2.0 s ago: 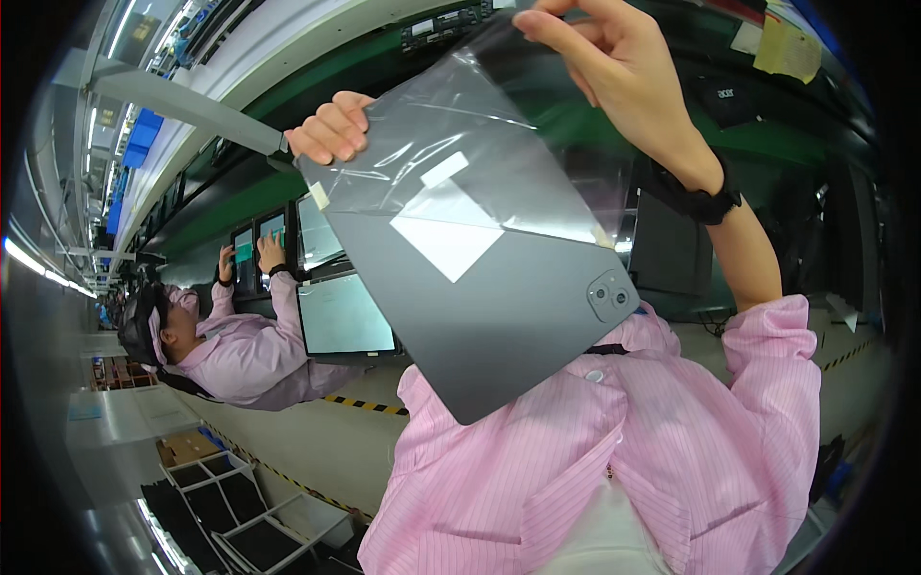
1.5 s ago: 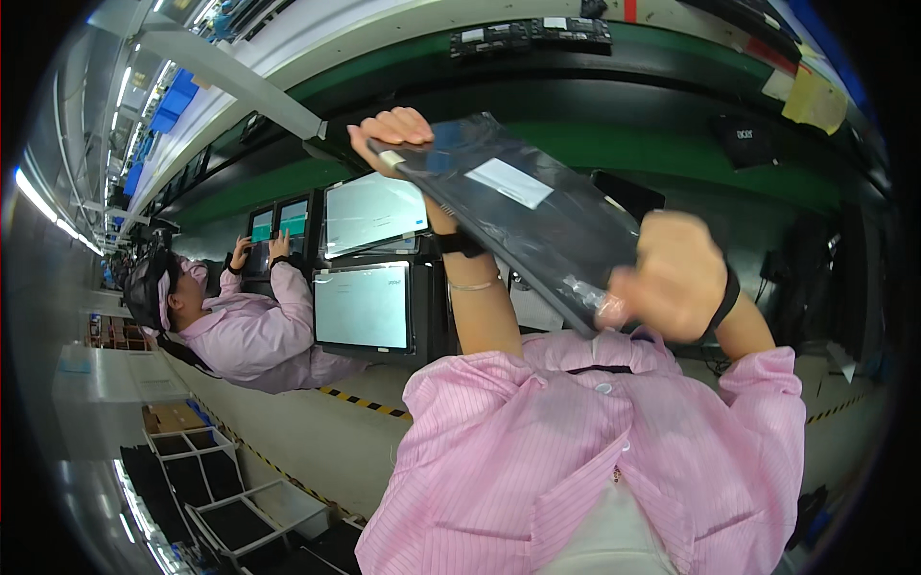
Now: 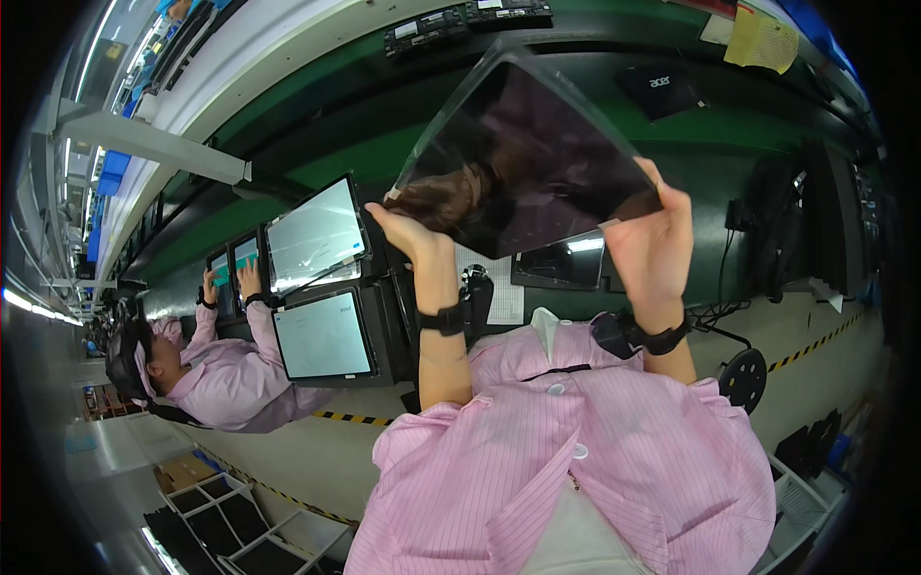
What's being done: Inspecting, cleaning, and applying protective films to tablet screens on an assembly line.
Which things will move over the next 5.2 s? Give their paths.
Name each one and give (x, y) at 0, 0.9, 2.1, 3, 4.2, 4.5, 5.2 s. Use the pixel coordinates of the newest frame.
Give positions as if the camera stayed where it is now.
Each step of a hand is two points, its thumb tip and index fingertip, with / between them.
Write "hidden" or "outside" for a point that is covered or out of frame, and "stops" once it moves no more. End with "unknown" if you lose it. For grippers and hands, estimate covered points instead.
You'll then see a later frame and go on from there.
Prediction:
gray tablet in clear film: (518, 165) (610, 213) (623, 184) (625, 166) (642, 209) stops
gray tablet in clear film: (561, 260) (561, 260) (561, 260) (561, 260) (561, 260) (561, 260) (583, 253)
Acer tablet with lit screen: (661, 89) (661, 89) (661, 89) hidden (567, 91) (569, 100) (353, 185)
left hand: (370, 207)/(395, 187) (519, 277)/(517, 256) (577, 243)/(578, 202) (552, 160)/(568, 146) (555, 238)/(513, 221) (566, 251)/(521, 229) (557, 253)/(544, 268)
right hand: (670, 184)/(627, 150) (678, 186)/(658, 181) (699, 190)/(693, 160) (704, 234)/(701, 226) (600, 100)/(621, 91) (594, 101)/(610, 84) (414, 159)/(414, 158)

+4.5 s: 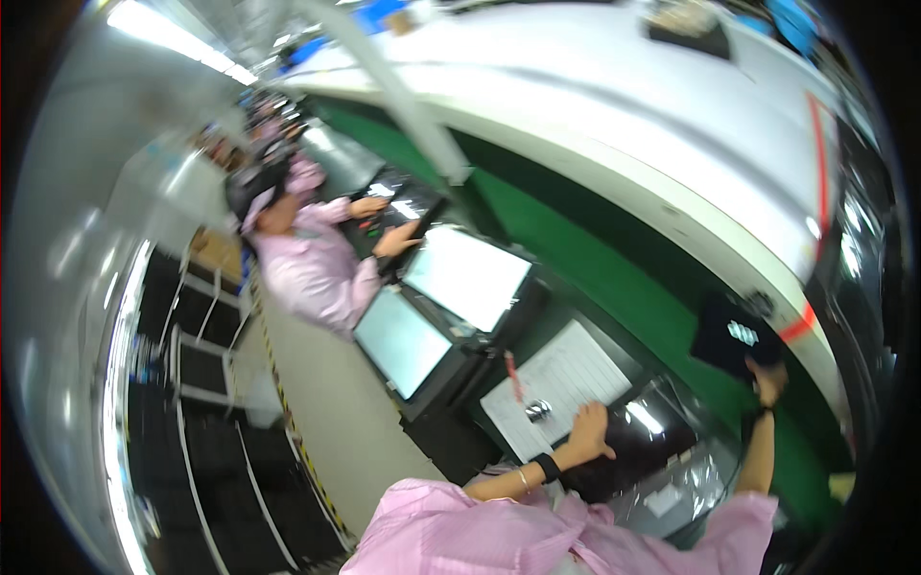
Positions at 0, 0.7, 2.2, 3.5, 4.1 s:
gray tablet in clear film: (642, 437) (596, 472) (564, 550) (555, 574) (626, 458)
Acer tablet with lit screen: (737, 339) (534, 280) (472, 274) stops
left hand: (610, 454)/(602, 409) (596, 463)/(580, 458) outside outside (562, 449)/(585, 432)
right hand: (751, 361)/(775, 355) (579, 317)/(581, 310) (682, 515)/(629, 515) (664, 529)/(598, 545) (693, 480)/(661, 479)

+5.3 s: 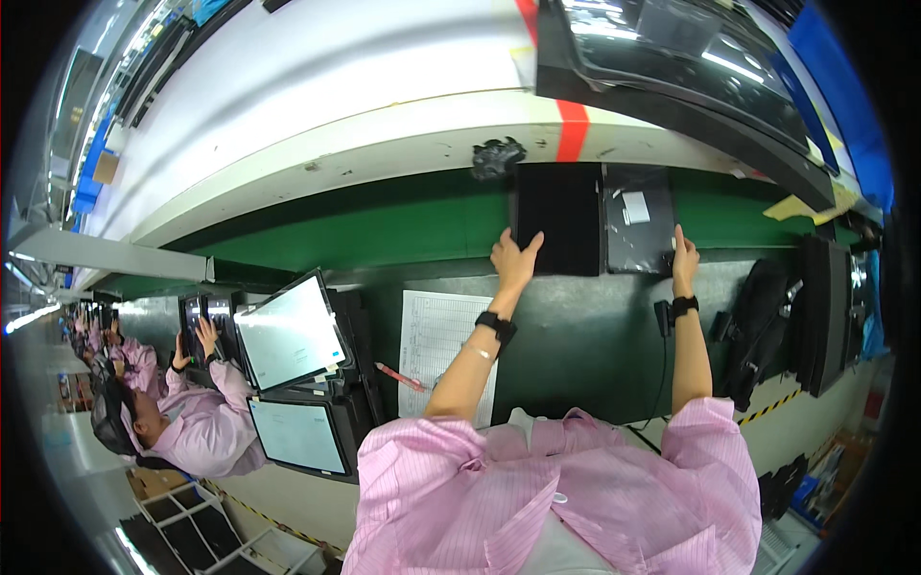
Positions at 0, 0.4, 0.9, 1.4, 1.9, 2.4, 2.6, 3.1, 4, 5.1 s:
gray tablet in clear film: (638, 218) (583, 183) stops
gray tablet in clear film: (557, 218) (499, 182) stops
Acer tablet with lit screen: (291, 332) (291, 332) (291, 332) (291, 332) (294, 331) (304, 326) (368, 333) (456, 395) (707, 419) (576, 347)
Acer tablet with lit screen: hidden hidden hidden hidden hidden hidden hidden hidden (682, 382) (514, 334)
black foam mat: hidden hidden (420, 455) (420, 455) (420, 455) (420, 455) (420, 455) (429, 441) (390, 460) (566, 325)
black foam mat: (600, 221) (565, 174) stops
left hand: (538, 239)/(503, 232) (519, 371)/(523, 361) (444, 442)/(448, 438) (368, 481)/(380, 477) (394, 513)/(403, 508) (456, 507)/(463, 501) (474, 472)/(473, 472) (470, 452)/(466, 472) (409, 560)/(386, 540) (510, 336)/(502, 326)
right hand: (679, 228)/(683, 241) (542, 285)/(546, 276) (445, 382)/(447, 370) (396, 339)/(409, 325) (338, 313)/(351, 302) (383, 314)/(357, 290) (479, 347)/(460, 318) (544, 411)/(530, 388) (700, 457)/(691, 436) (607, 388)/(608, 402)

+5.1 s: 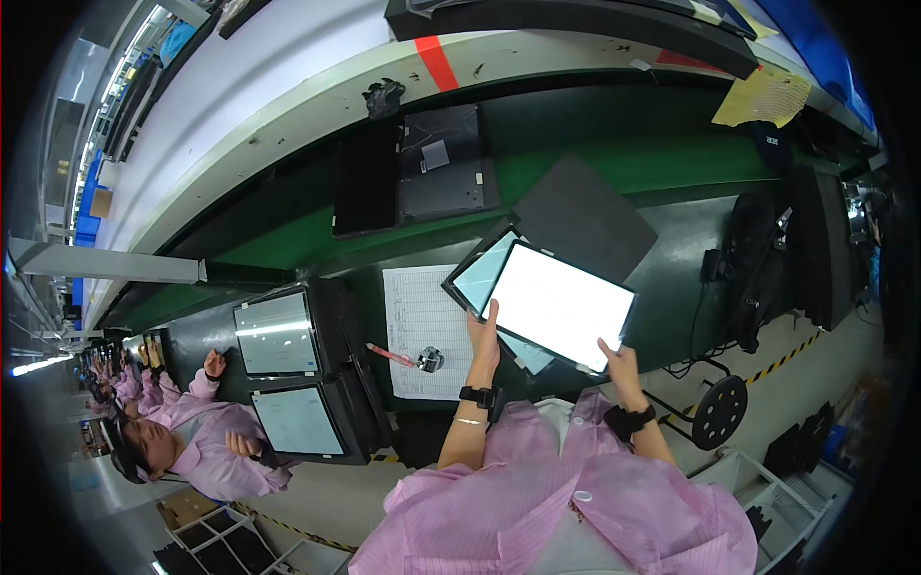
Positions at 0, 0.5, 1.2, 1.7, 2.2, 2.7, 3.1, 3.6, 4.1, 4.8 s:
Acer tablet with lit screen: (561, 305) (590, 232) (595, 282) (584, 316) stops
Acer tablet with lit screen: (498, 299) (483, 327) (490, 337) (523, 399) (477, 353) (541, 385) (504, 370) (440, 367) (436, 376) (439, 404)
left hand: (493, 301)/(486, 294) (453, 324)/(447, 318) (444, 340)/(438, 328) (469, 371)/(470, 329) (446, 395)/(418, 367) (435, 530)/(407, 415) (420, 456)/(430, 389) (381, 458)/(363, 396) (369, 475)/(366, 422) (379, 510)/(377, 448)
right hand: (600, 344)/(604, 359) (629, 276)/(621, 293) (615, 282)/(646, 249) (586, 363)/(524, 341) (656, 369)/(596, 309) (632, 292)/(621, 271) (574, 302)/(560, 288) (511, 301)/(507, 290) (510, 307)/(502, 294) (533, 325)/(524, 310)

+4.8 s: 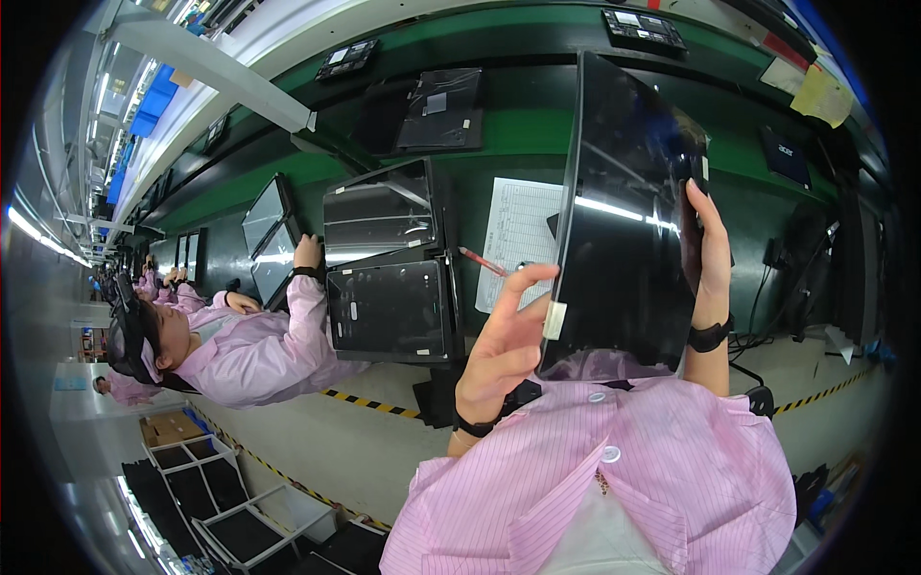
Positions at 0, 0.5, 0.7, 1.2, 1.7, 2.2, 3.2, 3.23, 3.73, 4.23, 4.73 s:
Acer tablet with lit screen: (626, 230) (635, 235) (626, 263) (704, 289) (713, 280) (701, 269) (588, 239) (587, 239) (598, 258) (571, 223) (510, 272)
left hand: (534, 363)/(553, 271) (520, 304)/(544, 230) (522, 207)/(534, 199) (691, 301)/(681, 323) (585, 191)/(596, 232) (563, 133)/(579, 178) (582, 170)/(618, 214) (570, 220)/(613, 232) (494, 379)/(485, 346) (480, 225)/(454, 214) (335, 247)/(398, 243)
right hand: (695, 186)/(685, 177) (699, 196)/(687, 178) (683, 234)/(677, 199) (686, 196)/(660, 226) (692, 161)/(694, 218) (691, 161)/(687, 175) (657, 139)/(636, 177) (661, 141)/(640, 177) (648, 177)/(646, 207) (705, 205)/(716, 177) (664, 294)/(662, 274)

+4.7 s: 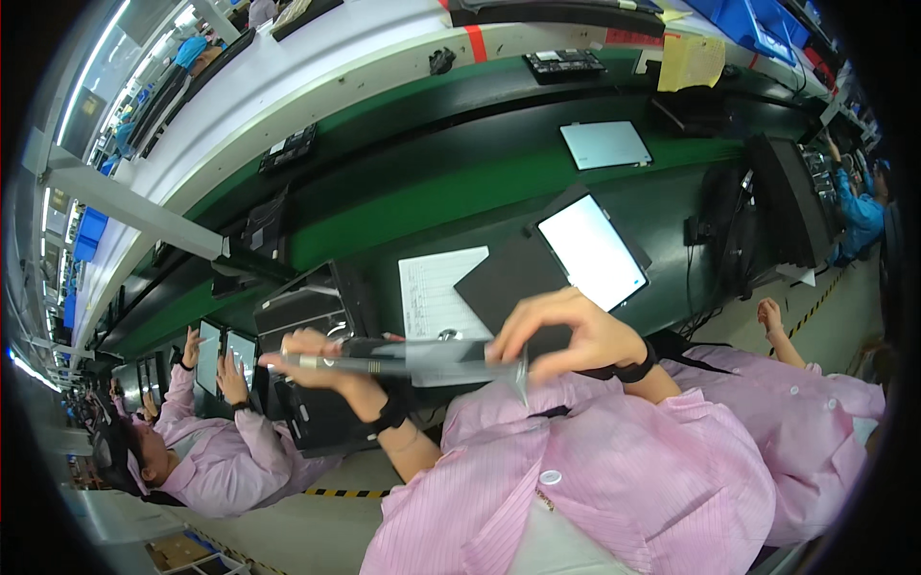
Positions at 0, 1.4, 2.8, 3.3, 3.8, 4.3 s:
Acer tablet with lit screen: (396, 359) (378, 471) (375, 481) (362, 462) (321, 416) (396, 355)
Acer tablet with lit screen: (604, 144) (416, 221) (309, 277) (289, 303) (268, 347) (268, 347)
left hand: (261, 365)/(310, 351) (285, 557)/(311, 525) (279, 545)/(300, 513) (281, 557)/(298, 526) (218, 457)/(246, 424) (220, 265)/(273, 290)
right hand: (536, 341)/(528, 324) (488, 196)/(488, 189) (389, 248)/(397, 246) (340, 300)/(361, 301) (457, 422)/(441, 410) (493, 308)/(485, 317)

